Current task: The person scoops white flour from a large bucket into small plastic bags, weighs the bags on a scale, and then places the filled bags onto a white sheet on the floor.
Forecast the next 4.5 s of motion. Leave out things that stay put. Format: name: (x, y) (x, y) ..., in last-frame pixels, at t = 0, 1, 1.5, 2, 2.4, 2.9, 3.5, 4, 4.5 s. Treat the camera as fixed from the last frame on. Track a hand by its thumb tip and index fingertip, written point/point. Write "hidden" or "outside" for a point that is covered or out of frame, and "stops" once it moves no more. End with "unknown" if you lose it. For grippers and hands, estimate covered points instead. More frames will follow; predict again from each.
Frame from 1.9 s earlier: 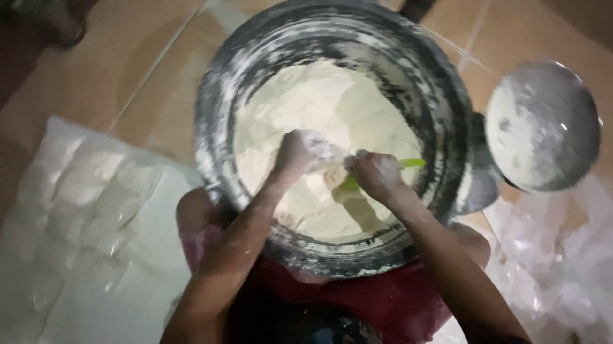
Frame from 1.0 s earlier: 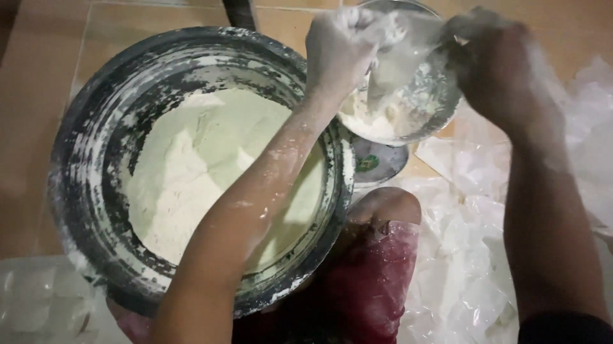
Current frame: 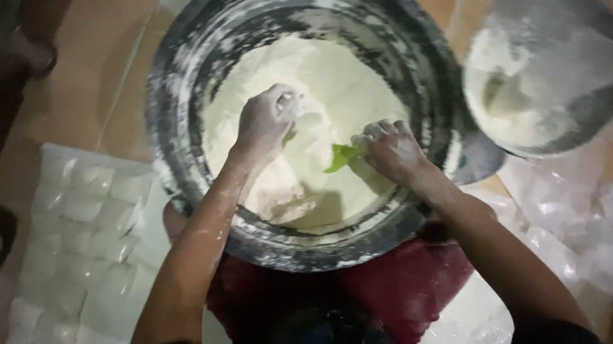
green plastic spoon: (347, 154) (469, 128) outside (457, 122) (359, 161) (355, 175) stops
small clear plastic bag: (536, 81) (536, 81) (564, 75) (570, 72) (594, 74) (569, 72) (507, 47) (261, 159) (126, 316)
left hand: (301, 103)/(296, 98) (383, 95)/(389, 64) outside outside outside (538, 57)/(575, 32) outside/(470, 1) (256, 182)/(265, 153) (198, 263)/(180, 241)
right hand: (369, 159)/(369, 144) (530, 145)/(532, 131) outside unknown

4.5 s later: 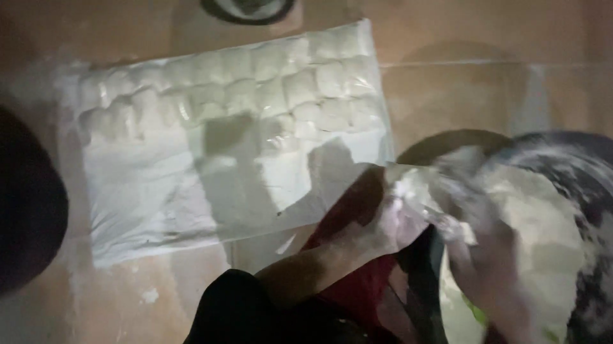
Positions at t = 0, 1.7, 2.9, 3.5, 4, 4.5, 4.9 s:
green plastic spoon: (476, 312) (476, 312) (476, 312) (476, 312) (476, 312) (476, 312) (461, 302)
small clear plastic bag: (426, 191) hidden hidden (290, 147) stops
small clear plastic bag: hidden hidden outside outside (526, 284) (521, 270) (528, 265)
left hand: (397, 200)/(410, 178) outside outside outside (512, 274)/(506, 268) (528, 246)/(518, 238) (537, 248)/(536, 241)
right hand: (443, 223)/(439, 189) outside outside outside (550, 307)/(526, 307) (530, 299)/(523, 300) (523, 322)/(524, 322)

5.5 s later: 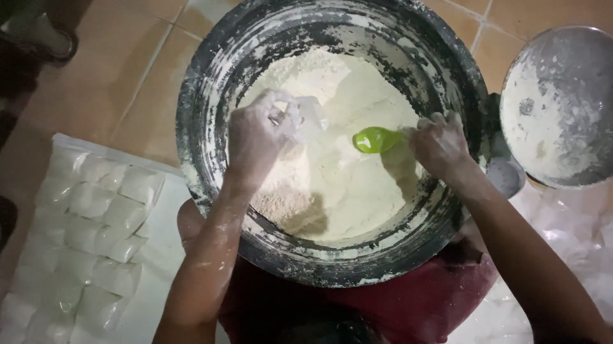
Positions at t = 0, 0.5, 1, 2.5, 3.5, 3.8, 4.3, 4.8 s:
green plastic spoon: (381, 140) (358, 163) (379, 164) (382, 154) (346, 144) (360, 146) (382, 150) (358, 154)
small clear plastic bag: (306, 117) (329, 146) (325, 155) (322, 143) (325, 152) (322, 149) (318, 145) (325, 151)
left hand: (297, 110)/(292, 107) (316, 139)/(316, 132) (322, 149)/(325, 144) (324, 141)/(320, 141) (316, 147)/(322, 144) (318, 143)/(317, 145) (312, 141)/(316, 141) (318, 143)/(317, 141)
right hand: (407, 143)/(418, 147) (365, 162)/(373, 162) (391, 181)/(394, 174) (411, 158)/(418, 170) (355, 148)/(356, 149) (313, 135)/(316, 136) (384, 143)/(389, 151) (347, 154)/(352, 155)

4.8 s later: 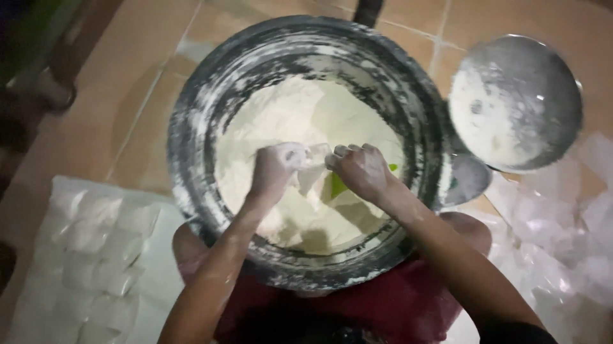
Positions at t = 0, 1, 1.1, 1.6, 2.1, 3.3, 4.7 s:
green plastic spoon: (339, 183) (339, 183) (339, 183) (339, 183) (360, 179) (607, 92) (361, 167)
small clear plastic bag: (314, 164) (539, 103) (534, 104) (523, 106) (523, 106) (558, 107) (569, 77)
left hand: (306, 156)/(305, 155) (543, 66)/(536, 73) (534, 70)/(527, 72) (436, 90)/(433, 84) (294, 149)/(292, 135) (563, 49)/(575, 44) (448, 19)/outside
right hand: (334, 166)/(339, 167) (585, 106)/(585, 99) (577, 108)/(581, 99) (502, 124)/(509, 118) (376, 166)/(376, 162) outside (462, 164)/(463, 169)

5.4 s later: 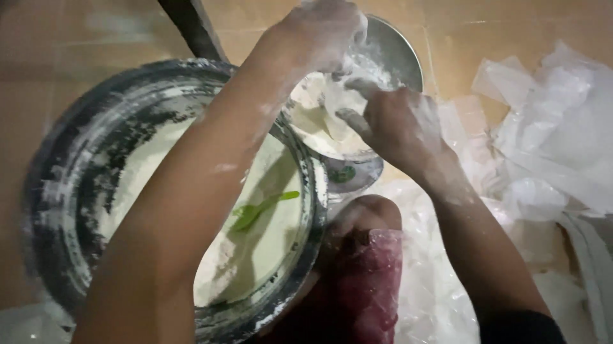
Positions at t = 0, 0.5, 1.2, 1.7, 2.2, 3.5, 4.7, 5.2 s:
small clear plastic bag: (347, 96) (335, 83) (156, 228) outside outside hidden hidden hidden
small clear plastic bag: hidden hidden hidden hidden hidden hidden (485, 270) (313, 279)
left hand: (332, 72)/(349, 49) (316, 50)/(318, 54) (153, 237)/(173, 214) outside outside (408, 300)/(414, 284) (463, 265)/(465, 259) (302, 275)/(295, 261)
right hand: (346, 113)/(355, 84) (349, 89)/(361, 93) (149, 231)/(157, 224) outside outside (442, 275)/(446, 265) (501, 259)/(498, 257) (302, 251)/(299, 243)

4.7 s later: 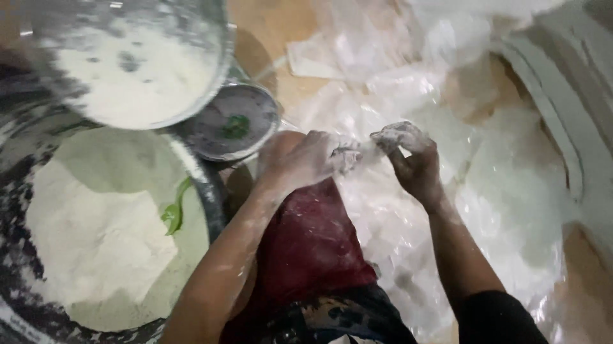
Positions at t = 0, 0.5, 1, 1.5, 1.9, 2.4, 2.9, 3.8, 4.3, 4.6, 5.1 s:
green plastic spoon: (175, 212) (175, 212) (175, 212) (175, 212) (175, 212) (184, 234) (201, 223) (140, 233) (169, 206) (177, 212) (134, 233)
small clear plastic bag: (367, 158) (178, 239) (28, 272) (49, 287) (63, 279) outside outside outside (79, 253) (96, 252) (97, 269)
left hand: (346, 162)/(350, 156) (169, 241)/(162, 230) (55, 274)/(51, 283) (40, 307)/(35, 314) (37, 307)/(24, 301) outside outside outside (55, 257)/(55, 251) (80, 254)/(77, 246) (83, 259)/(82, 252)
right hand: (375, 141)/(373, 141) (144, 218)/(143, 212) (37, 288)/(46, 270) (72, 266)/(98, 257) (90, 252)/(108, 239) (190, 223)/(193, 208) (208, 202)/(217, 198) (160, 215)/(160, 215) (172, 198)/(183, 195) (184, 207)/(182, 199) (139, 239)/(143, 222)

